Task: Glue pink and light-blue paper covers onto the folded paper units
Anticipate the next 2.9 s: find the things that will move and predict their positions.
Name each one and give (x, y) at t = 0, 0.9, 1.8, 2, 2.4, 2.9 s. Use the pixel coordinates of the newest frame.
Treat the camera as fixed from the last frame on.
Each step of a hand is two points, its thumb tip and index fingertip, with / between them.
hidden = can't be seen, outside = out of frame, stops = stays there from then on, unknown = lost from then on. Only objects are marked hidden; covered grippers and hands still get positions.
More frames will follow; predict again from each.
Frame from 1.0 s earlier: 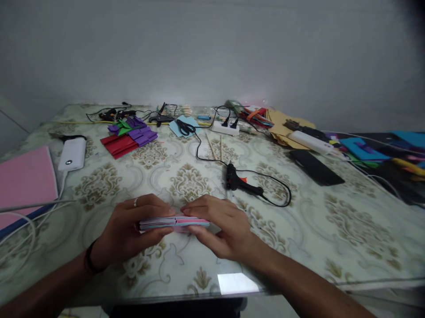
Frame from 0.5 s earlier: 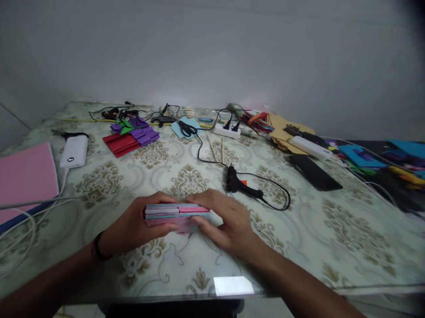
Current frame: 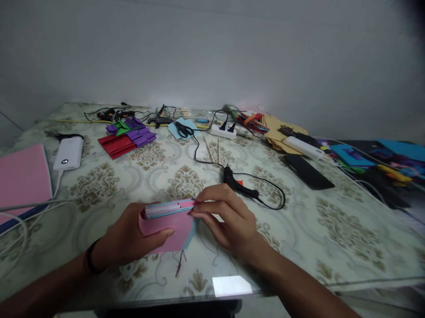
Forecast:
folded paper stack with pink and light-blue covers: (169, 226) (166, 224) (169, 191) (164, 190) (166, 186) (167, 187)
left hand: (170, 228)/(161, 230) (166, 215)/(165, 214) (160, 196)/(154, 191) (153, 185)/(146, 175) (163, 206)/(167, 189) (163, 202)/(160, 202)
right hand: (197, 212)/(193, 212) (222, 172)/(216, 185) (195, 186)/(194, 194) (188, 195)/(192, 203) (194, 189)/(194, 196) (192, 189)/(189, 194)

